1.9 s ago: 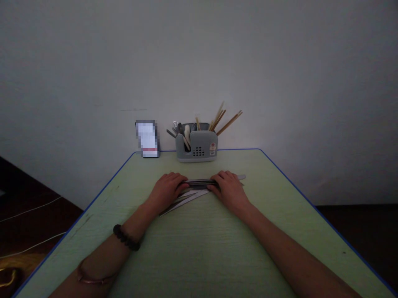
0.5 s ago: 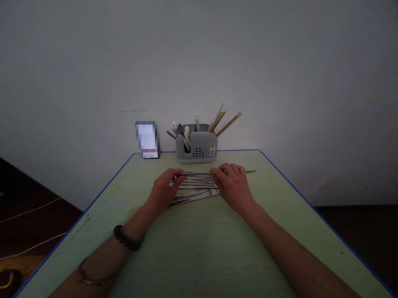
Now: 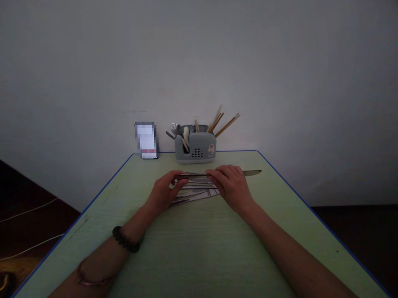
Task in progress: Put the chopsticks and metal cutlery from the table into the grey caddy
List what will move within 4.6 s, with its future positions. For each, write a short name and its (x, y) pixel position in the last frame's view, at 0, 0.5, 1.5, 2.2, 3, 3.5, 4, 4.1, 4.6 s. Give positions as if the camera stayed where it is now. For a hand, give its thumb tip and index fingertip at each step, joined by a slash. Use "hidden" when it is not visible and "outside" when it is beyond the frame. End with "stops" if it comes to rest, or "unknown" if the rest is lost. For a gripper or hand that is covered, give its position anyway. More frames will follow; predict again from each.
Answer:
steel table knife: (217, 175) (235, 163) (217, 177) (229, 146) (180, 119) (178, 125) stops
left hand: (186, 179)/(184, 176) (184, 179)/(185, 181) (197, 201)/(195, 197) (181, 174)/(181, 169) (181, 178)/(184, 178) (181, 180)/(185, 179) (185, 186)/(187, 181) (185, 185)/(187, 179) (191, 193)/(188, 176)
right hand: (211, 177)/(207, 172) (234, 159)/(232, 162) (218, 171)/(220, 171) (228, 142)/(221, 145) (173, 114)/(174, 117) (179, 118)/(179, 113) (202, 188)/(203, 175) stops

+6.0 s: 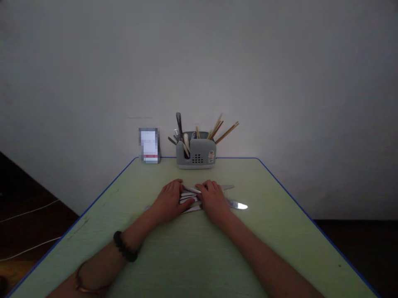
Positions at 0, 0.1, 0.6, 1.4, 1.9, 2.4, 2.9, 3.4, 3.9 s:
steel table knife: (213, 196) (213, 194) (211, 185) (211, 187) (213, 186) (214, 184) (212, 181) (209, 185) (218, 174)
left hand: (192, 198)/(185, 191) (191, 198)/(186, 190) (187, 187)/(191, 186) (186, 185)/(189, 184) (184, 183)/(184, 178) (186, 183)/(188, 182) (186, 187)/(191, 186) (188, 186)/(190, 184) (185, 183)/(187, 181)
right hand: (199, 192)/(195, 187) (201, 191)/(196, 189) (203, 186)/(200, 186) (198, 188)/(200, 188) (199, 186)/(197, 181) (202, 185)/(196, 181) (204, 185)/(195, 183) (209, 183)/(200, 178) (229, 166)/(220, 171)

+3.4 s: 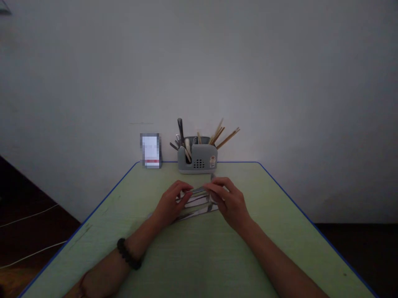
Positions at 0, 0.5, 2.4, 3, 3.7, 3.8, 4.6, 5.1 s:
steel table knife: (211, 191) (220, 181) hidden (185, 138) (184, 144) stops
left hand: (191, 193)/(192, 190) (188, 189)/(189, 187) (185, 192)/(188, 192) (185, 193)/(188, 192) (185, 195)/(188, 194) (185, 195)/(188, 195) (186, 196)/(183, 193) (188, 199)/(183, 198)
right hand: (212, 190)/(202, 185) (232, 173)/(222, 177) unknown

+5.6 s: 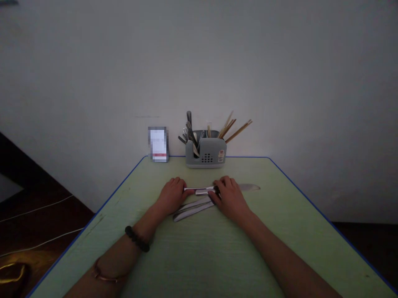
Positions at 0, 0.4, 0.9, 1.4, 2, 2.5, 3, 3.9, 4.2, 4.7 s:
steel table knife: (218, 189) (210, 185) (216, 181) (223, 180) (232, 172) (242, 182) (224, 180) (208, 117) (202, 135) (197, 133)
left hand: (192, 190)/(185, 190) (192, 181)/(186, 182) (195, 181)/(189, 181) (197, 183)/(195, 183) (190, 177)/(191, 180) (193, 180)/(193, 178) (193, 179)/(192, 179) (189, 182)/(191, 179) stops
right hand: (210, 191)/(213, 185) (212, 189)/(210, 182) (214, 183)/(214, 179) (217, 180)/(212, 179) (230, 172)/(226, 169) (227, 175)/(222, 173) (232, 172)/(220, 176) (204, 104)/(207, 115) (196, 125)/(200, 130) (198, 130)/(199, 127)

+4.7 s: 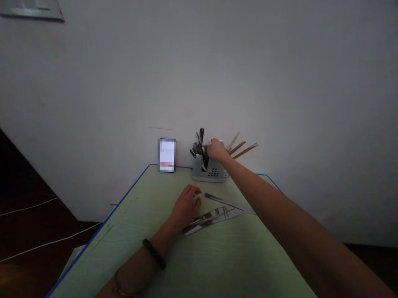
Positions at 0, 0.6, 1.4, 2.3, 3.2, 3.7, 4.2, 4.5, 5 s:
steel table knife: (235, 205) (235, 205) (237, 209) (236, 195) (236, 196) (225, 201) (223, 204) (224, 206) (242, 203)
steel table knife: (206, 215) (206, 215) (196, 204) (199, 209) (203, 214) stops
steel table knife: (215, 221) (215, 221) (220, 219) (224, 224) stops
left hand: (197, 197)/(201, 193) (200, 201)/(204, 200) (208, 210)/(206, 205) (207, 210)/(207, 208) (201, 204)/(200, 189) (198, 199)/(198, 199) (198, 199)/(198, 200) (196, 197)/(199, 196) (194, 197)/(194, 193)
right hand: (209, 147)/(209, 144) (223, 196)/(220, 190) (229, 202)/(227, 200) (232, 194)/(227, 192) (237, 191)/(228, 191) (239, 193)/(231, 190) (222, 205)/(220, 202) (222, 206)/(222, 205) (244, 205)/(235, 204)

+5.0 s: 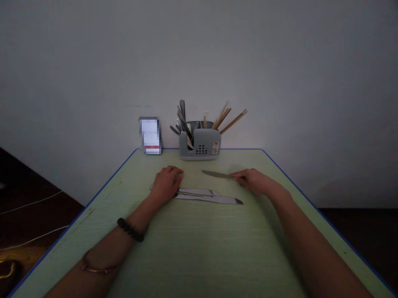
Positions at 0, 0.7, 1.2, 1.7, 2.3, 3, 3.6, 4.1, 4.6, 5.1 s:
steel table knife: (233, 177) (219, 177) (222, 178) (217, 180) (215, 161) (193, 105) (187, 122) stops
left hand: (180, 176)/(182, 172) (180, 177)/(182, 173) (180, 177)/(182, 174) (189, 179)/(192, 174) (189, 173)/(193, 178) (187, 175)/(190, 178) (186, 173)/(187, 181) (187, 175)/(188, 181) (189, 180)/(191, 183) (189, 182)/(191, 183)
right hand: (234, 178)/(225, 178) (221, 178)/(213, 177) (226, 179)/(217, 179) (218, 181)/(212, 179) (244, 151)/(240, 148) (192, 87)/(190, 92) (188, 115)/(188, 114) (189, 128)/(184, 119) (205, 183)/(201, 177) (210, 178)/(206, 172)

